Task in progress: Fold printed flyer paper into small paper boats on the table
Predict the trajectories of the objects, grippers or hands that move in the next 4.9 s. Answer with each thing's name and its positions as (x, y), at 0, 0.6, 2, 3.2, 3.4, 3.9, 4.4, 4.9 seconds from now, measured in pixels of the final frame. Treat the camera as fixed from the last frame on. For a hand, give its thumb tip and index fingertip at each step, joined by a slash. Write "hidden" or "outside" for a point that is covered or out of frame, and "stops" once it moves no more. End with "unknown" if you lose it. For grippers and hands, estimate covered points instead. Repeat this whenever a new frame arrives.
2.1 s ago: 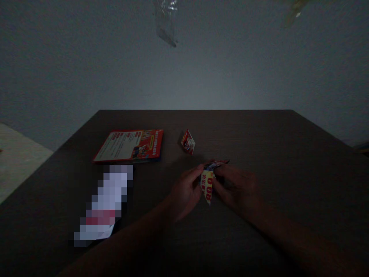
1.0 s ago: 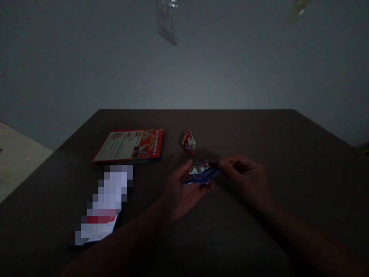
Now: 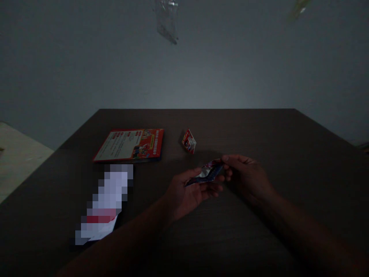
blue paper boat: (207, 172) (203, 166) (206, 155) (205, 141) stops
left hand: (201, 169)/(219, 170) (195, 164)/(212, 163) (202, 163)/(205, 162) (209, 179)/(205, 166) (209, 180)/(206, 167) (198, 177)/(199, 174) (175, 165)/(175, 165) (151, 159)/(153, 155)
right hand: (223, 158)/(224, 161) (223, 159)/(226, 158) (214, 179)/(210, 176) (213, 159)/(209, 156) (214, 158)/(210, 153) (212, 175)/(208, 172) (216, 175)/(211, 175) (216, 174)/(210, 173)

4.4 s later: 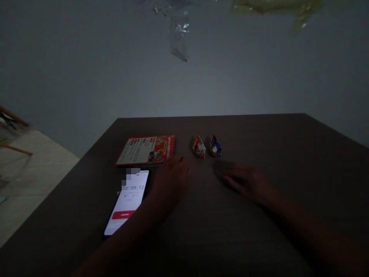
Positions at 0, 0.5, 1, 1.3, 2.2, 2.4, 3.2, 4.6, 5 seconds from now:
printed flyer sheet: (146, 150) (146, 150) (146, 149) (146, 149) (157, 162) (175, 180) (202, 185) (207, 180) (206, 179)
left hand: (189, 169)/(189, 169) (167, 164)/(168, 160) (167, 159)/(167, 160) (166, 155)/(164, 159) (172, 175)/(172, 177) (193, 209)/(195, 211) (207, 221)/(208, 193) (214, 201)/(220, 185) (208, 194)/(213, 184)
right hand: (227, 179)/(222, 179) (226, 178)/(221, 177) (227, 177)/(222, 177) (226, 177)/(221, 175) (226, 181)/(222, 178) (227, 185)/(220, 169) (237, 198)/(227, 195) (217, 179)/(218, 164) (218, 173)/(220, 162)

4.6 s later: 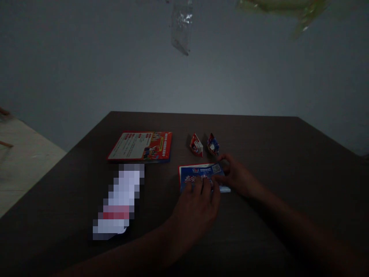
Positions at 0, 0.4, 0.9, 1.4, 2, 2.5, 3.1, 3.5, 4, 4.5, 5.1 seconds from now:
printed flyer sheet: (204, 178) (204, 178) (209, 165) (211, 184) (209, 188) (212, 190) (218, 196) (212, 190) (208, 191) stops
left hand: (211, 200)/(217, 184) (205, 193)/(210, 182) (200, 177)/(200, 166) (202, 177)/(202, 170) (202, 175)/(199, 169) (216, 189)/(205, 173) (224, 200)/(209, 172) (216, 190)/(210, 184) (213, 185)/(208, 182) (211, 182)/(205, 180) (211, 182)/(205, 180)
right hand: (214, 177)/(216, 163) (216, 172)/(217, 161) (240, 157)/(225, 159) (218, 173)/(213, 173) (216, 177)/(213, 171) (214, 199)/(207, 192) (220, 220)/(208, 214) (212, 199)/(206, 183) (222, 174)/(218, 175) stops

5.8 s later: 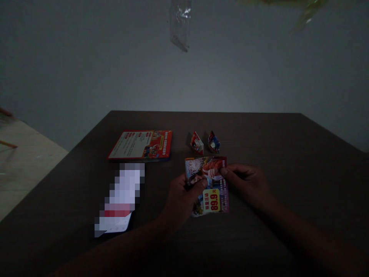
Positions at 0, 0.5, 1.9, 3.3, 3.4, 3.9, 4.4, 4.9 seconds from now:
printed flyer sheet: (208, 185) (212, 182) (213, 177) (213, 168) (213, 168) (216, 168) (218, 167) (220, 164)
left hand: (210, 180)/(205, 178) (205, 178)/(203, 174) (199, 177)/(199, 182) (210, 191)/(209, 191) (210, 191)/(209, 192) (211, 189)/(211, 188) (212, 188)/(213, 185) (209, 186)/(207, 187)
right hand: (221, 173)/(217, 173) (225, 168)/(223, 172) (238, 164)/(241, 153) (219, 189)/(215, 184) (220, 188)/(216, 182) (224, 187)/(219, 182) (228, 185)/(224, 181) (238, 177)/(233, 174)

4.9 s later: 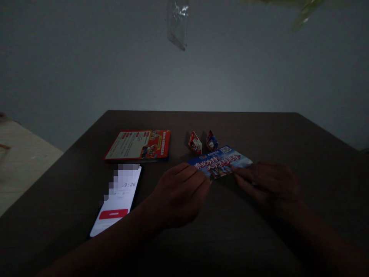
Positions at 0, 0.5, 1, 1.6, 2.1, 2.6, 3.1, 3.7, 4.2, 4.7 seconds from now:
printed flyer sheet: (220, 163) (218, 162) (229, 162) (223, 168) (215, 185) (214, 187) (212, 196) (211, 196) (214, 194) (216, 192)
left hand: (209, 186)/(207, 186) (204, 182)/(204, 182) (201, 179)/(201, 178) (206, 169)/(197, 175) (211, 173)/(205, 180) (213, 178)/(212, 177) (215, 181)/(214, 181) (217, 181)/(215, 180) (212, 177)/(210, 178) (204, 169)/(206, 174)
right hand: (237, 176)/(232, 173) (249, 167)/(245, 165) (247, 164)/(248, 152) (237, 163)/(234, 157) (228, 176)/(225, 173) (225, 170)/(221, 171) (219, 175)/(219, 179) (220, 175)/(222, 181) (222, 173)/(225, 180) (226, 171)/(229, 178)

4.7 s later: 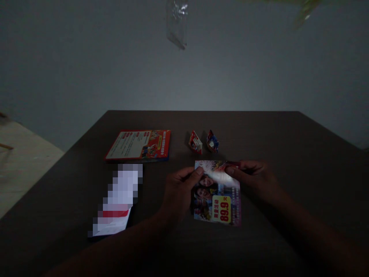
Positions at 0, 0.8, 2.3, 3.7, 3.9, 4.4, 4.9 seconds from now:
left hand: (204, 169)/(206, 174) (204, 173)/(204, 177) (211, 203)/(209, 180) (202, 189)/(204, 189) (204, 190)/(204, 187) (215, 204)/(214, 178) (218, 213)/(209, 174)
right hand: (227, 171)/(230, 178) (219, 172)/(220, 179) (217, 170)/(222, 179) (221, 168)/(225, 177) (222, 169)/(225, 176) (220, 167)/(226, 176) (221, 167)/(228, 175)

